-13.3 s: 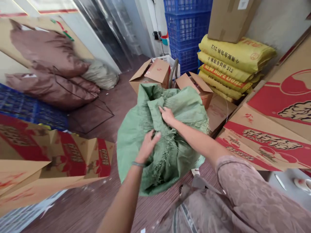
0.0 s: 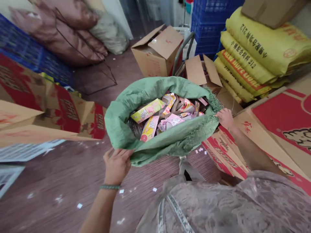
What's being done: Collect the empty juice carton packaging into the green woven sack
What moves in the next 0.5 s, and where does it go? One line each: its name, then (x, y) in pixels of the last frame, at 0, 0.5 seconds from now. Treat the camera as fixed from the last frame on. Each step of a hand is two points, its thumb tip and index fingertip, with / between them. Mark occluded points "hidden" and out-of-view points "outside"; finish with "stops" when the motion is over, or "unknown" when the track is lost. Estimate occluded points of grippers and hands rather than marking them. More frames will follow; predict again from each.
left hand: (129, 154)/(135, 153) (134, 163)/(128, 159)
right hand: (216, 116)/(218, 117) (215, 129)/(214, 129)

